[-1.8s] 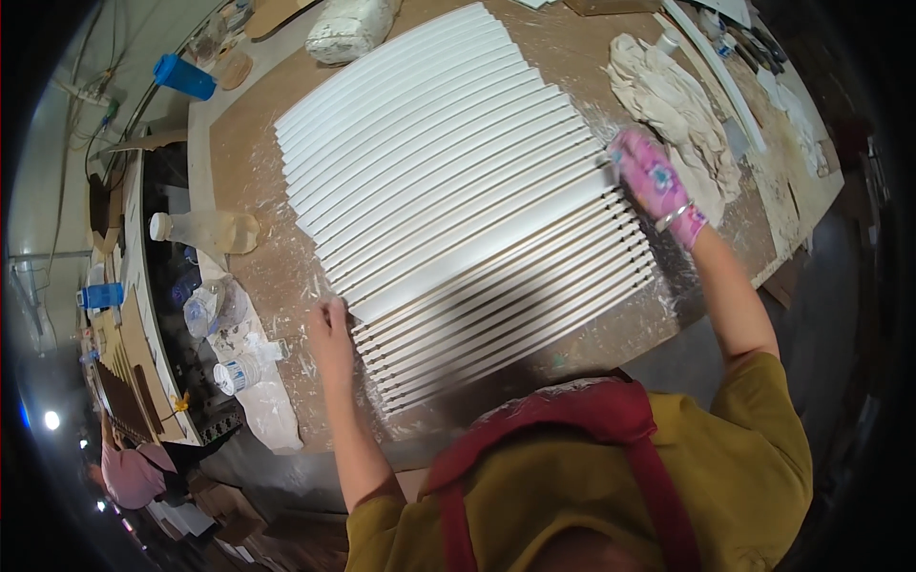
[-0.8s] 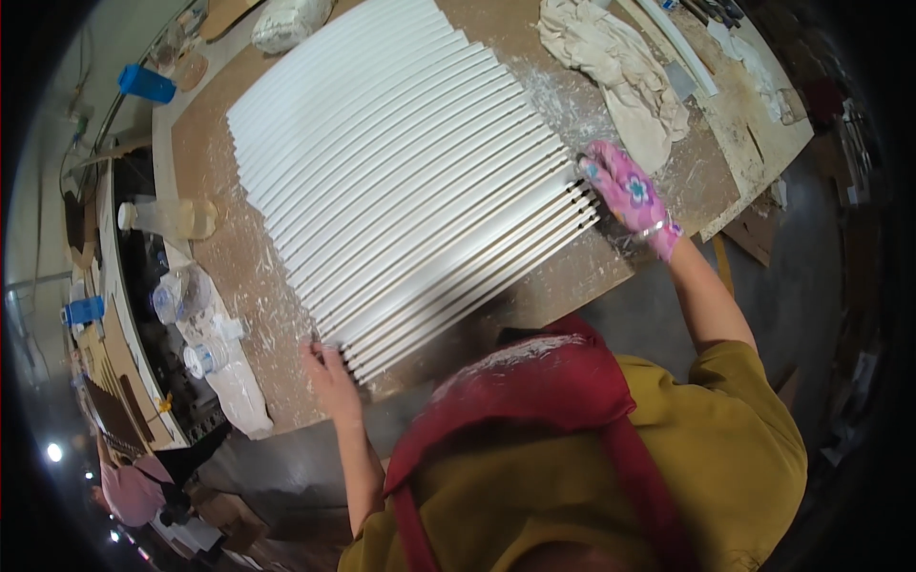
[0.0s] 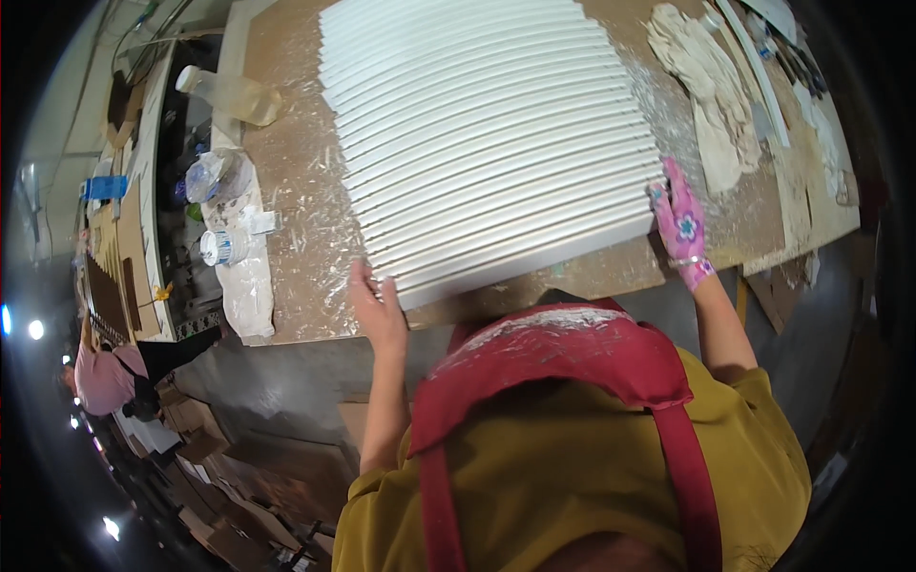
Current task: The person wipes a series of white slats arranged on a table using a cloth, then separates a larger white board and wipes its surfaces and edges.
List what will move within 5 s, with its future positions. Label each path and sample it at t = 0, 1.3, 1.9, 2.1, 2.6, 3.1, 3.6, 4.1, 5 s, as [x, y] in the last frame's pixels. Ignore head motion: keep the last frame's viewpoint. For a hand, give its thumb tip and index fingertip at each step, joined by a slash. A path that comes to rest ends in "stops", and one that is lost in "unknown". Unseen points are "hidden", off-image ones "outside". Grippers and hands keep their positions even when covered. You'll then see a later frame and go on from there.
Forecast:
set of white slats: [484, 136] [473, 105] [484, 105] [478, 118] [487, 107] stops
cream wiping cloth: [706, 89] [706, 89] [706, 89] [706, 89] [706, 89] [706, 89] [631, 65] [627, 84] [599, 64]
left hand: [377, 276]/[351, 259] [355, 69]/[332, 56] [390, 10]/outside [378, 15]/outside [441, 112]/[407, 61] [465, 306]/[442, 235] [484, 279]/[462, 210] [490, 274]/[471, 206] [480, 277]/[449, 210]
right hand: [658, 187]/[670, 155] [551, 23]/outside [488, 8]/outside [476, 8]/outside [501, 142]/[492, 75] [616, 103]/[627, 90] [635, 89]/[630, 73] [667, 108]/[659, 81] [674, 49]/[672, 9]

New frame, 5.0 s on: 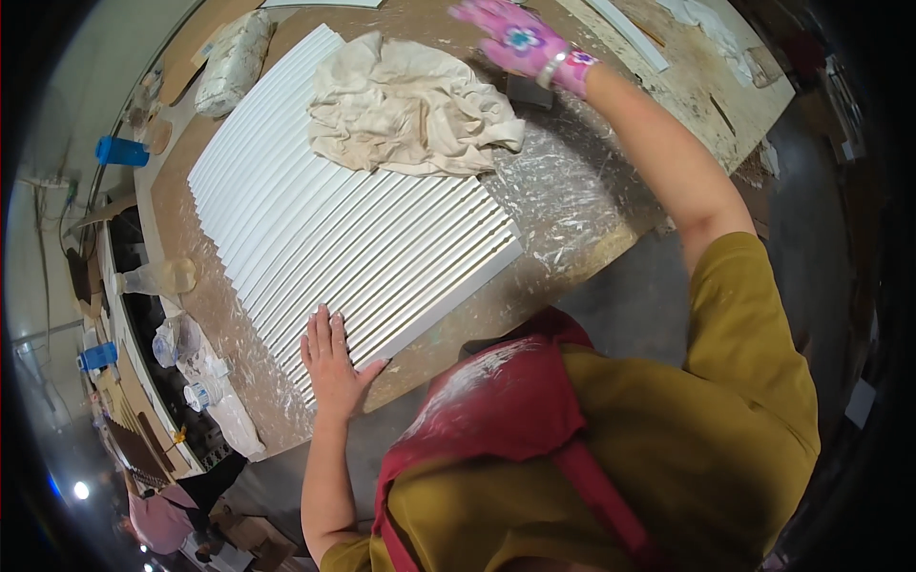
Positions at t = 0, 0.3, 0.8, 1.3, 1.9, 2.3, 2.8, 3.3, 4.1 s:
cream wiping cloth: [408, 112] [408, 112] [413, 99] [614, 85] [302, 465] [409, 292] [279, 349] [268, 338] [313, 182]
left hand: [383, 360]/[333, 317] [386, 361]/[336, 317] [386, 361]/[338, 316] [386, 357]/[337, 313] [223, 486]/[214, 454] [386, 286]/[365, 265] [258, 362]/[265, 345] [266, 361]/[269, 353] [293, 211]/[266, 202]
right hand: [468, 53]/[451, 9] [532, 57]/[536, 24] [394, 122]/[395, 105] [631, 81]/[613, 78] [512, 165]/[490, 150] [476, 233]/[440, 196] [463, 290]/[429, 226] [452, 297]/[420, 232] [392, 168]/[351, 128]

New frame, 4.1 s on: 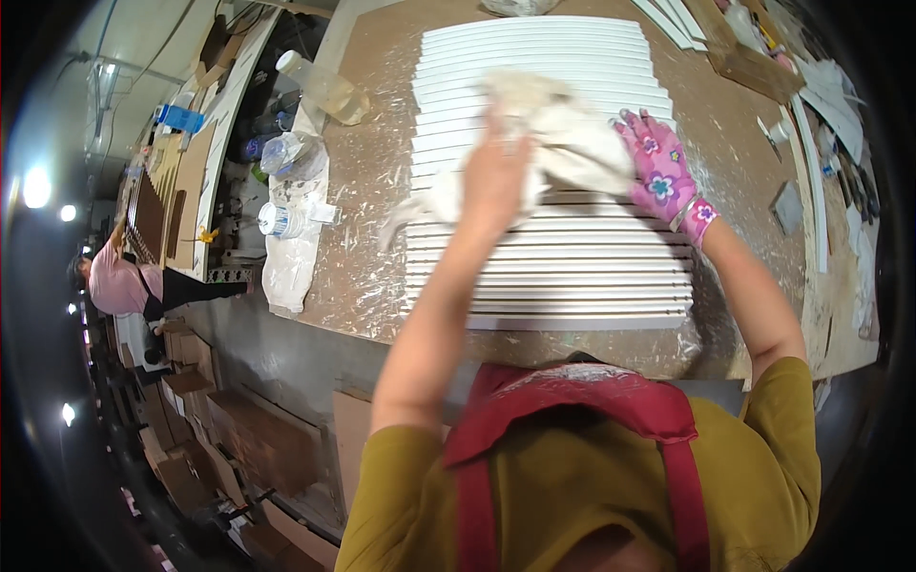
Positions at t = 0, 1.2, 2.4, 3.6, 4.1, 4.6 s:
cream wiping cloth: [551, 136] [571, 188] [450, 79] [421, 35] outside [667, 52]
left hand: [529, 146]/[499, 116] [562, 212]/[563, 173] [452, 94]/[443, 80] [417, 48]/[402, 43] [455, 17]/[445, 5] [459, 46]/[442, 32]
right hand: [625, 182]/[620, 126] [605, 170]/[606, 125] [598, 119]/[603, 82] [566, 43]/[572, 20] [509, 2]/outside [673, 53]/[671, 58]

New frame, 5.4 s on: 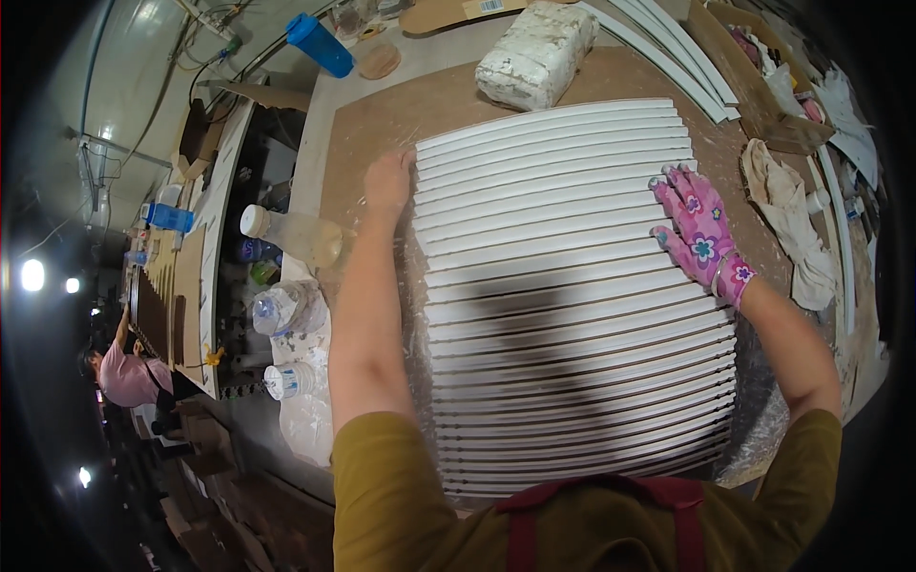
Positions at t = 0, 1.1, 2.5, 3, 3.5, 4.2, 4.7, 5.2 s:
putty-covered scraper: [331, 382] [331, 382] [315, 390] [276, 378] [294, 381] [290, 358] [290, 368] [282, 381]
white stirring stick: hidden hidden [277, 375] [264, 371] [284, 382] [261, 387] [285, 393] [285, 391]
left hand: [413, 152]/[410, 158] [339, 507]/[337, 506] [255, 374]/[263, 384] [254, 385]/[258, 398] [269, 391]/[275, 401] [253, 399]/[259, 412] [281, 395]/[285, 404] [280, 393]/[290, 404]
right hand: [664, 229]/[661, 186] [506, 338]/[488, 313] [313, 391]/[312, 387] [274, 371]/[281, 382] [286, 386]/[291, 376] [284, 353]/[295, 361] [291, 357]/[290, 366] [288, 380]/[287, 389]

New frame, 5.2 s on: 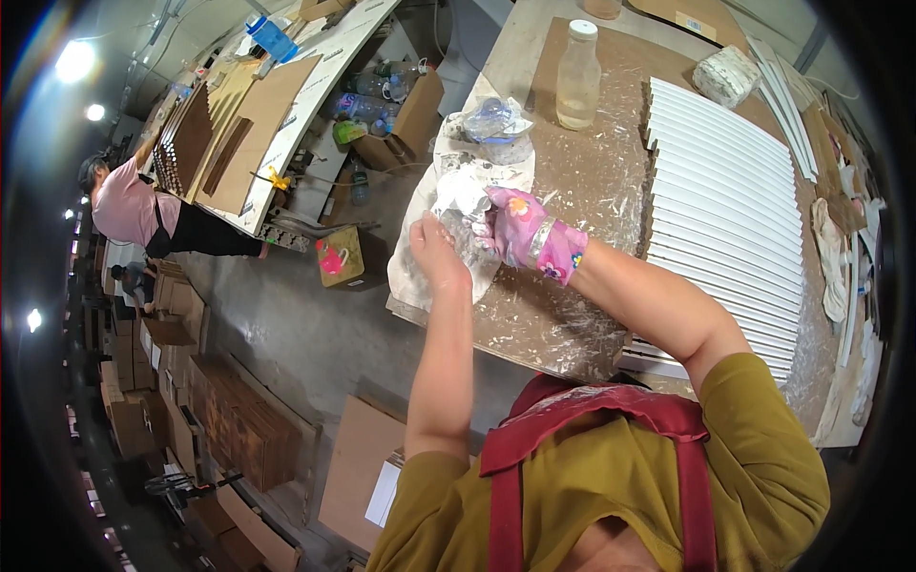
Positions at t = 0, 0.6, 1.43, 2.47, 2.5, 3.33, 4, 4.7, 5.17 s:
putty-covered scraper: [464, 190] [437, 174] [457, 169] [459, 150] [454, 159] [442, 157] [501, 249] [758, 342] [753, 343]
white stirring stick: [437, 212] [429, 198] hidden hidden hidden [443, 195] [428, 206] [451, 196] [451, 196]
left hand: [424, 213]/[433, 229] [427, 197]/[428, 211] [439, 192]/[430, 200] [447, 185]/[440, 194] [452, 184]/[444, 192] [431, 191]/[426, 200] [407, 202]/[407, 200] [664, 323]/[681, 274] [688, 221]/[696, 180]
right hand: [486, 187]/[473, 199] [451, 183]/[457, 166] [471, 159]/[473, 170] [477, 161]/[472, 155] [467, 160]/[463, 148] [452, 153]/[448, 156] [529, 251]/[511, 247] [753, 351]/[766, 334] [747, 354]/[762, 334]

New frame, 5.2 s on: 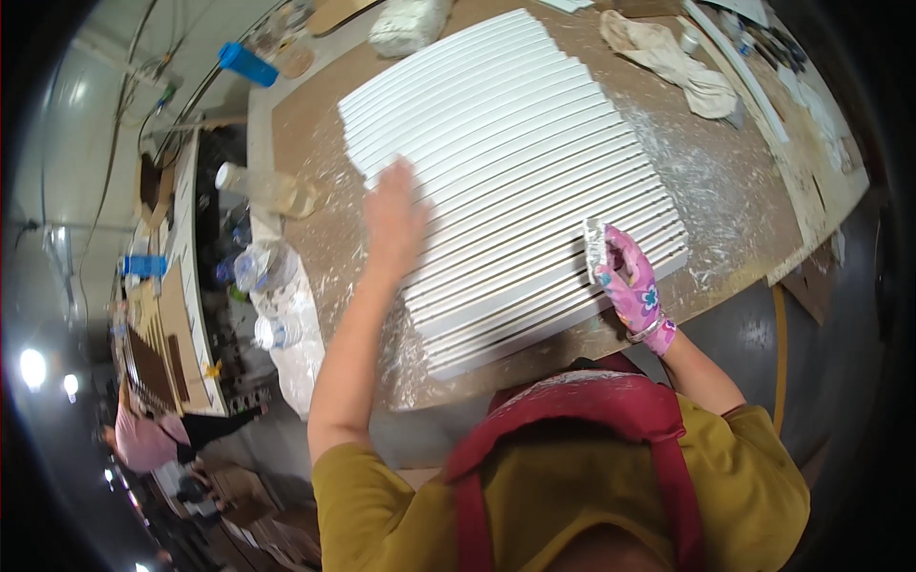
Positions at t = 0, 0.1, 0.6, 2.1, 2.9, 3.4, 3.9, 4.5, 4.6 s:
putty-covered scraper: [594, 250] [587, 251] [591, 251] [430, 336] [590, 262] [691, 218] [691, 193] [413, 314] [432, 247]
left hand: [429, 206]/[406, 166] [397, 145]/[368, 121] [380, 183]/[356, 158] [464, 363]/[432, 335] [454, 361]/[427, 329] [442, 363]/[408, 325] [447, 363]/[412, 326] [464, 355]/[429, 328] [464, 355]/[429, 326]
right hand: [593, 269]/[603, 230] [586, 271]/[596, 231] [597, 269]/[605, 233] [458, 355]/[436, 326] [609, 282]/[599, 251] [696, 228]/[698, 213] [698, 213]/[702, 185] [435, 323]/[422, 307] [453, 283]/[437, 259]

